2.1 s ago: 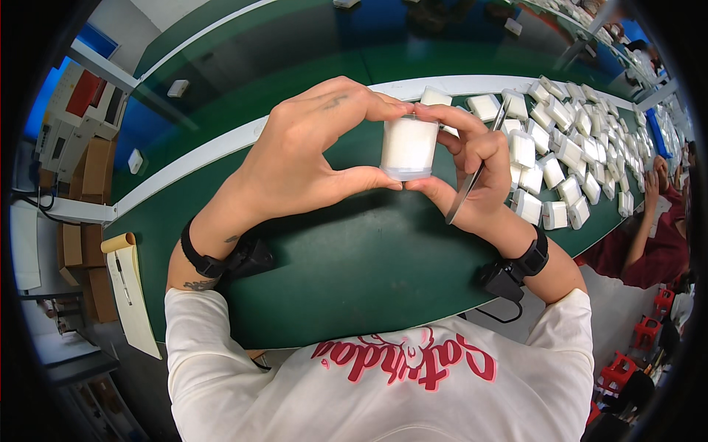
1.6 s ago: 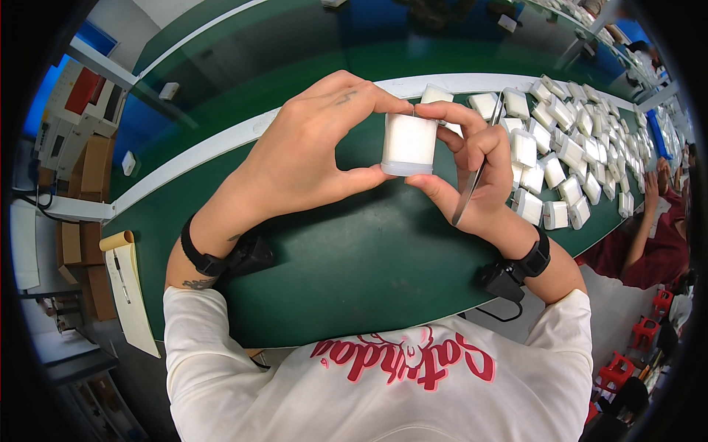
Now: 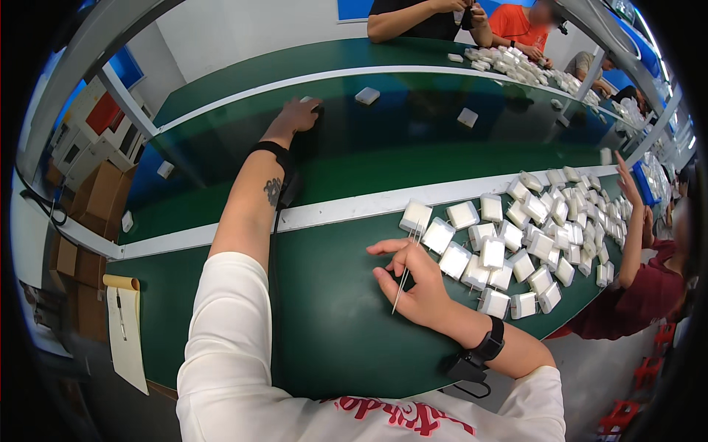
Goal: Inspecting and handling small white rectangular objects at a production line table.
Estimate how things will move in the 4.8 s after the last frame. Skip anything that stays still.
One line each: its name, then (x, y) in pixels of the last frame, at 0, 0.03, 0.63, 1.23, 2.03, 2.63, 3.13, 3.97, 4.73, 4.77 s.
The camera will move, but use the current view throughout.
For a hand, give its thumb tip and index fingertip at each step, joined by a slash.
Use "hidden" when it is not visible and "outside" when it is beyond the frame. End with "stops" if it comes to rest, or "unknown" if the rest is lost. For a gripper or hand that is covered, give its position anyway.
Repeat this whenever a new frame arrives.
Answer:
metal tweezers: (405, 272) (405, 272) (406, 270) (404, 271) (394, 273) (403, 271) (403, 276) (386, 275) stops
white block in clear case: (310, 103) (314, 106) (344, 146) (360, 167) (184, 181) stops
white block in clear case: (367, 96) (367, 96) (367, 96) (367, 96) (335, 104) (348, 214) (323, 161) (358, 113) stops
white block in clear case: (468, 117) (468, 117) (468, 117) (468, 117) (468, 117) (468, 117) (468, 117) (468, 117) (365, 160) (363, 167)
left hand: (319, 115)/(318, 97) (320, 114)/(319, 99) (307, 133)/(338, 90) (351, 195)/(343, 120) (340, 112)/(336, 84) (342, 238)/(318, 99) (274, 134)/(333, 126) (357, 161)/(354, 133) (355, 184)/(349, 110) (350, 193)/(343, 112)
right hand: (378, 274)/(399, 272) (378, 274)/(400, 273) (379, 270)/(400, 270) (378, 273)/(398, 272) (370, 281)/(388, 277) (376, 275)/(397, 275) (376, 279)/(397, 279) (363, 282)/(382, 278) stops

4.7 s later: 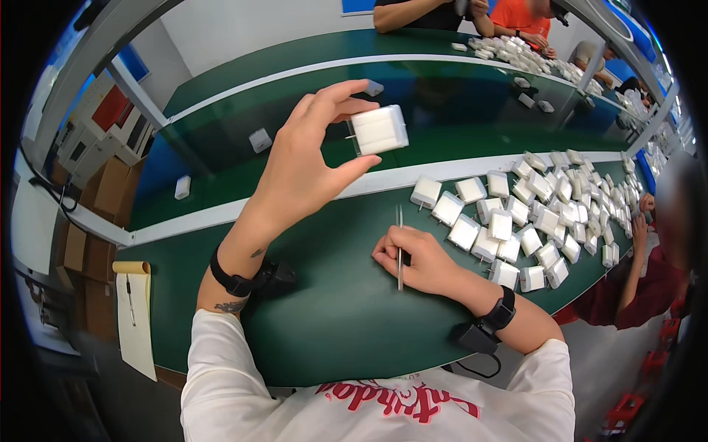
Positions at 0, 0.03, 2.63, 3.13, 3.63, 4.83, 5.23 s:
metal tweezers: (399, 249) (401, 249) (431, 233) (431, 227) stops
white block in clear case: (379, 129) (378, 134) (268, 146) stops
right hand: (378, 260)/(394, 255) (378, 260)/(394, 255) (406, 236)/(422, 236) (414, 235)/(421, 225) (415, 231)/(425, 225) stops

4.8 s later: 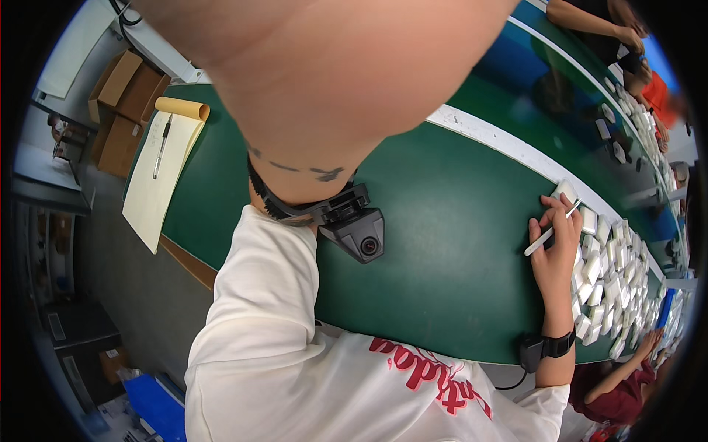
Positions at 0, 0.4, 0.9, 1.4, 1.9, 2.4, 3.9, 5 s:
metal tweezers: (551, 229) (550, 230) (550, 229) (550, 229) (550, 229) (540, 227) (537, 227) (533, 223)
white block in clear case with long pin: (603, 129) (603, 129) (603, 129) (603, 129) (603, 129) (603, 129) (637, 121) hidden
left hand: outside (51, 118)/(80, 56) unknown

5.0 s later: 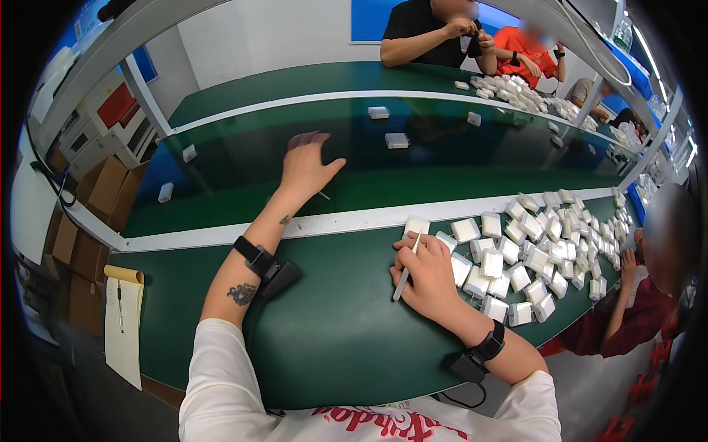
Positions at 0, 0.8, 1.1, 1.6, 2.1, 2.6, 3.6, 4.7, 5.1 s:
metal tweezers: (407, 266) (406, 267) (409, 267) (410, 268) (411, 267) (410, 267) (407, 267) (458, 229) (462, 248)
white block in clear case: (396, 140) (378, 140) (381, 161) (383, 168) (392, 183) (367, 172) hidden (284, 189) (284, 189)
white block in clear case: (378, 113) (378, 113) (378, 113) (378, 113) (378, 113) (378, 113) (366, 143) (380, 204) (395, 225)
left hand: (337, 161)/(326, 135) (351, 135)/(374, 107) (337, 151)/(373, 99) (336, 144)/(380, 106) (395, 222)/(361, 93) (373, 170)/(362, 140) (354, 162)/(343, 88) (352, 204)/(372, 164) (381, 266)/(379, 177)
right hand: (398, 270)/(401, 264) (396, 271)/(400, 263) (399, 273)/(403, 267) (400, 272)/(404, 266) (400, 271)/(403, 266) (400, 273)/(404, 267) (397, 272)/(401, 263) (375, 265)/(435, 243) (384, 275)/(444, 243)

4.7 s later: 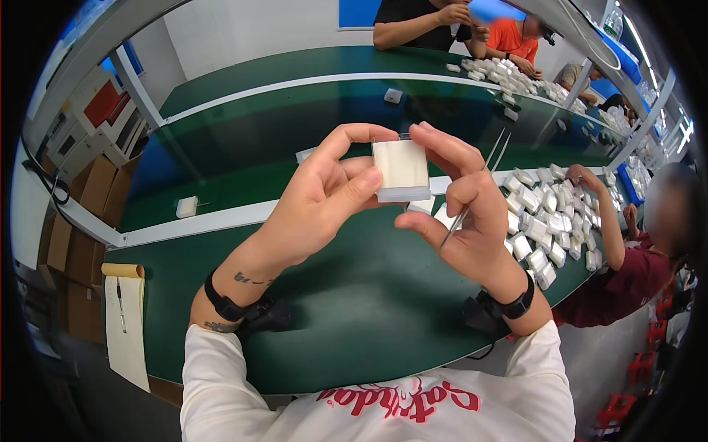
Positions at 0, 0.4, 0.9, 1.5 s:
metal tweezers: (476, 190) (483, 205) (481, 192) (464, 187)
white block in clear case: (400, 170) (415, 188) (406, 183) (412, 184)
left hand: (377, 167)/(392, 132) (407, 228)/(402, 142) (399, 224)/(397, 146) (391, 220)/(405, 144)
right hand: (399, 228)/(455, 204) (412, 235)/(465, 203) (409, 254)/(466, 193) (431, 189)/(457, 176)

